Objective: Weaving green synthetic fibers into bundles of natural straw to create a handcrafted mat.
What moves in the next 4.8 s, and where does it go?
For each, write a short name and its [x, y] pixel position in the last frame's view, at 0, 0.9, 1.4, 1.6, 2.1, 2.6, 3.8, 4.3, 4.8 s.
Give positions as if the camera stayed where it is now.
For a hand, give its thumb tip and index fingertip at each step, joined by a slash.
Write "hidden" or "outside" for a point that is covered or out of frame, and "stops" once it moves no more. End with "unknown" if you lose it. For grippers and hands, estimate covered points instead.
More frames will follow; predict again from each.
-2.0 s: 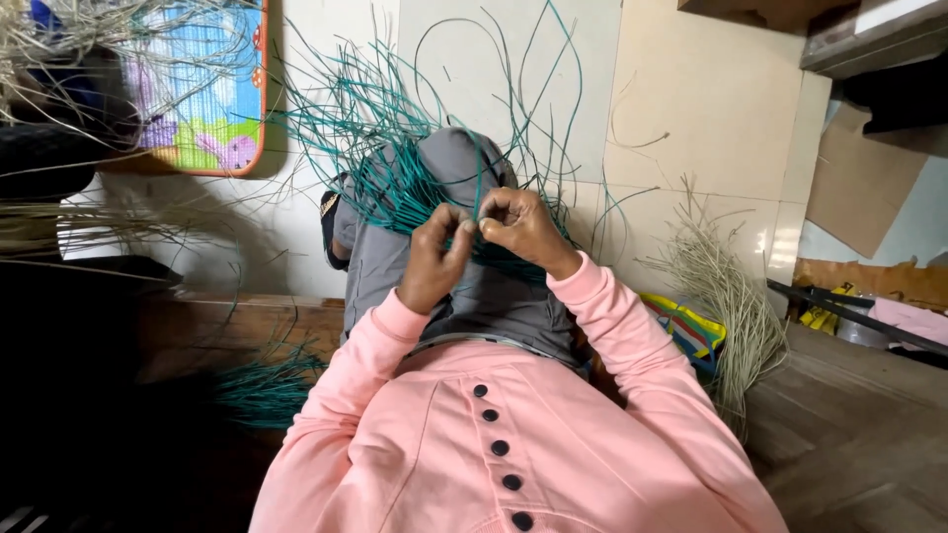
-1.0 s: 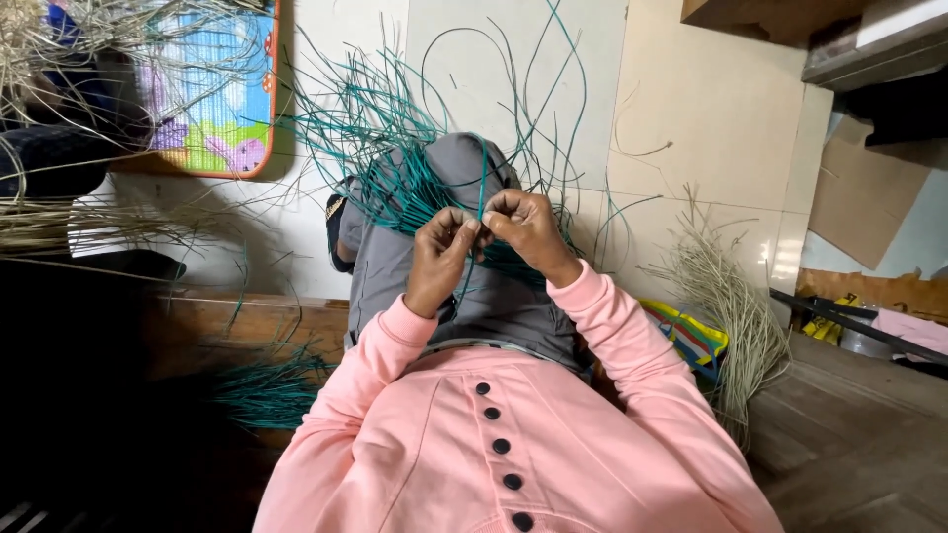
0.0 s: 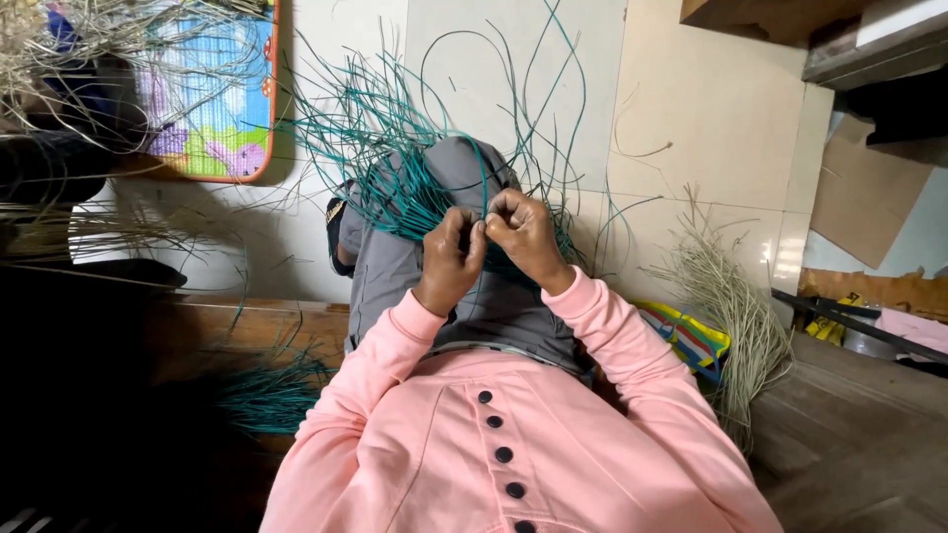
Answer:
single green fiber strand: [484, 216] [493, 222] [502, 217] [504, 218] [514, 207] [461, 218] [532, 164] [527, 173] [466, 152]
left hand: [479, 221]/[478, 230] [485, 228]/[491, 224] [468, 258]/[469, 263] [463, 264]/[468, 258] [459, 262]/[461, 264] [455, 191]/[457, 196] [301, 55]/[349, 82] [301, 60]/[345, 92] [434, 96]/[465, 137]
right hand: [490, 216]/[489, 221] [499, 200]/[495, 214] [521, 181]/[522, 205] [524, 182]/[528, 204] [564, 150]/[556, 171] [466, 222]/[460, 206] [762, 214]/[734, 229] [738, 225]/[737, 221] [478, 175]/[483, 157]

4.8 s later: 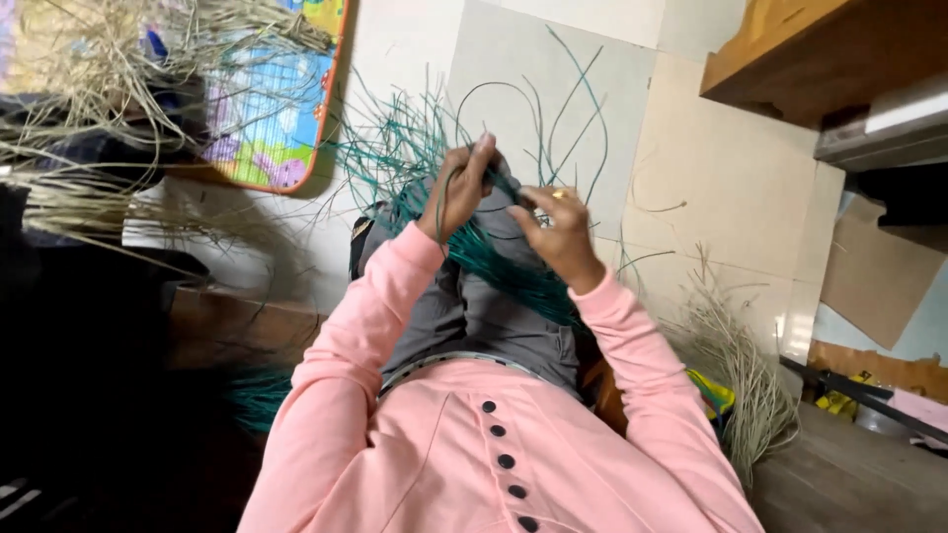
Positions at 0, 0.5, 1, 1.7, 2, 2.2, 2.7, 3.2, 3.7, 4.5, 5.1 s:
partly woven green fiber bundle: [474, 249] [474, 249] [474, 249] [474, 249] [474, 249] [474, 249] [453, 243] [453, 246] [454, 262] [456, 268] [452, 273]
single green fiber strand: [507, 184] [507, 208] [543, 190] [544, 172] [504, 123] [463, 120] hidden hidden hidden hidden hidden
left hand: [485, 132]/[507, 171] [438, 104]/[465, 141] [383, 69]/[416, 113] [253, 29]/[249, 55] [270, 31]/[242, 33] [413, 129]/[436, 130] [422, 198]/[428, 209] [435, 222]/[433, 230] [439, 255]/[431, 260] [436, 266]/[435, 272] [437, 265]/[438, 267]
right hand: [514, 206]/[521, 190] [617, 231]/[622, 231] [696, 281]/[694, 276] [872, 298]/[856, 315] [698, 199]/[695, 196] [489, 215]/[487, 216] [457, 221]/[451, 222] [446, 217]/[455, 216] [455, 251]/[455, 246] [464, 240]/[469, 238] [445, 255]/[447, 259]

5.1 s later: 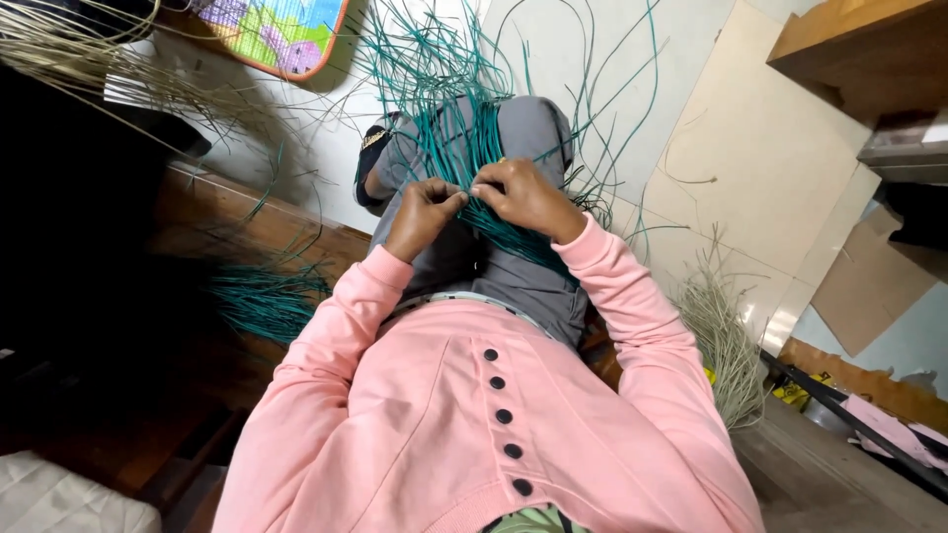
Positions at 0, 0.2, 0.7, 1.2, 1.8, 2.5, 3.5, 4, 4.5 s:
partly woven green fiber bundle: [477, 212] [474, 207] [476, 205] [488, 208] [491, 204] [489, 206] [489, 196] [493, 202] [494, 206]
left hand: [463, 199]/[462, 202] [465, 203]/[464, 203] [471, 202]/[470, 197] [480, 198]/[475, 199] [480, 199]/[475, 198] [478, 199]/[474, 199] [482, 194]/[472, 199] stops
right hand: [478, 191]/[478, 196] [479, 199]/[488, 217] [483, 198]/[479, 202] [479, 181]/[468, 169] [489, 177]/[494, 188] [479, 177]/[494, 182] [494, 206]/[496, 208] [489, 179]/[496, 174] [482, 183]/[492, 181]

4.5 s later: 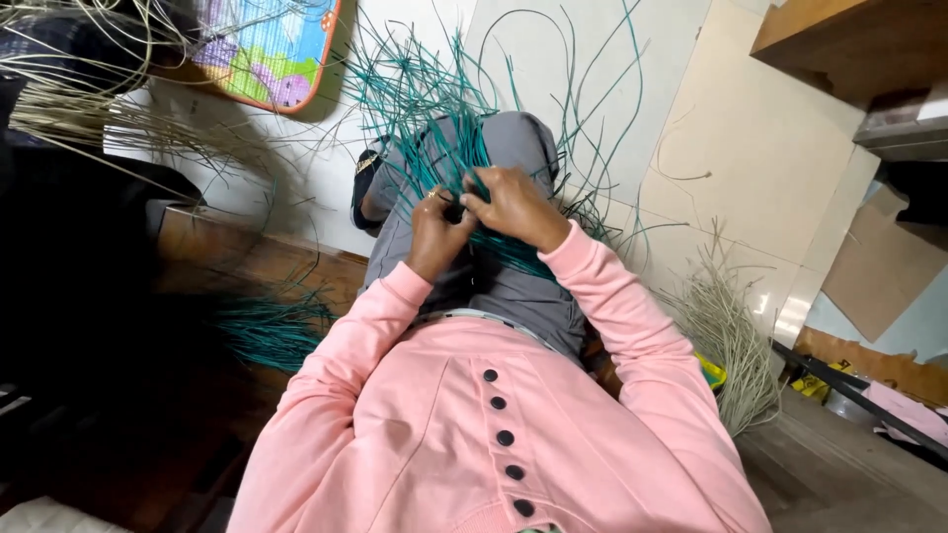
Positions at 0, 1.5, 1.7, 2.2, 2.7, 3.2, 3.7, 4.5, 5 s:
right hand: [464, 198]/[474, 194] [469, 191]/[480, 186] [469, 188]/[493, 192] [477, 205]/[482, 207] [490, 201]/[523, 223] [484, 183]/[485, 189] [467, 180]/[484, 179] [488, 181]/[494, 170] [486, 199]/[515, 215]

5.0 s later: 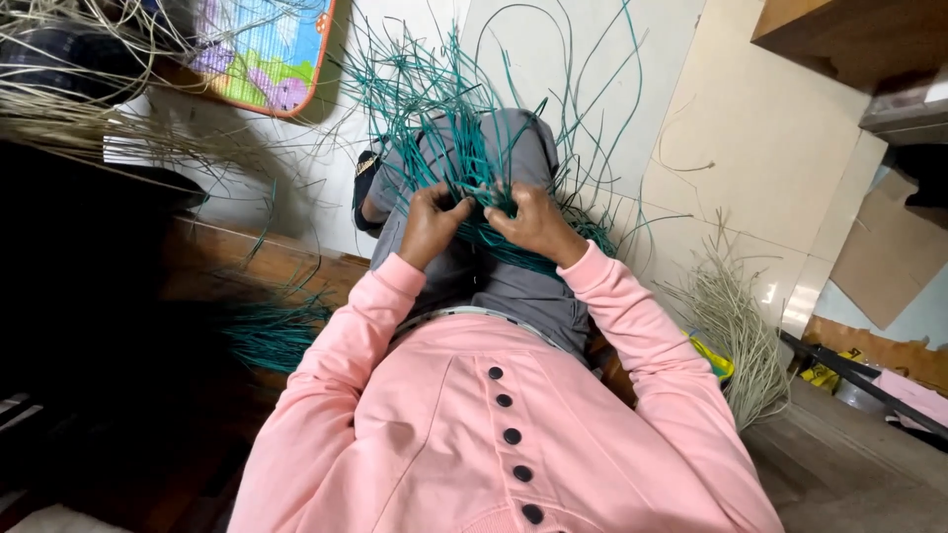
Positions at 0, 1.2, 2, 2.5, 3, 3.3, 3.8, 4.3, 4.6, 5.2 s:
partly woven green fiber bundle: [477, 210] [466, 209] [474, 214] [470, 213] [477, 209] [479, 213] [479, 197] [481, 190] [499, 186] [505, 177]
left hand: [473, 203]/[472, 203] [468, 193]/[451, 189] [468, 191]/[458, 195] [470, 182]/[454, 188] [475, 185]/[461, 191] [478, 186]/[461, 196] [466, 162]/[449, 176] [451, 156]/[453, 177] [339, 71]/[328, 92] [440, 113]/[513, 129]
right hand: [482, 198]/[512, 214] [461, 231]/[475, 222] [495, 235]/[499, 229] unknown

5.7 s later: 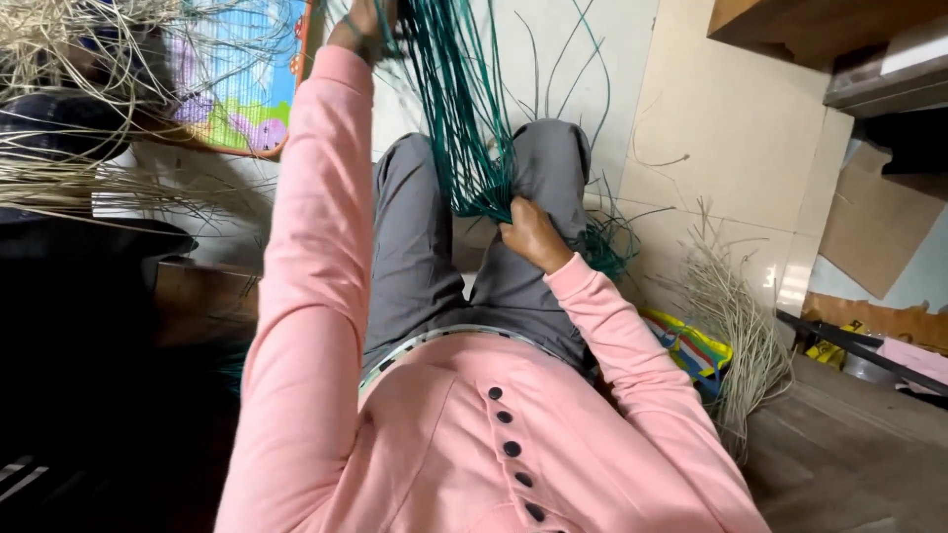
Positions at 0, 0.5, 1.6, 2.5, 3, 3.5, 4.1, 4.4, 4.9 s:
partly woven green fiber bundle: [483, 190] [471, 191] [460, 207] [445, 226] stops
single green fiber strand: hidden hidden hidden hidden hidden hidden hidden [291, 419] [283, 396]
left hand: outside/[410, 34] [459, 207]/[447, 194] [450, 210]/[442, 223] [332, 271]/[328, 264] [332, 392]/[322, 405] [301, 407]/[296, 415] [291, 417]/[286, 421] [298, 419]/[290, 420] [403, 371]/[398, 368]
right hand: [510, 217]/[514, 219] [480, 222]/[487, 231] [470, 243]/[477, 258] [491, 272]/[497, 248] [494, 280]/[497, 256] [502, 280]/[504, 256] [502, 282]/[505, 258] [506, 278]/[508, 252] [514, 269]/[476, 255]

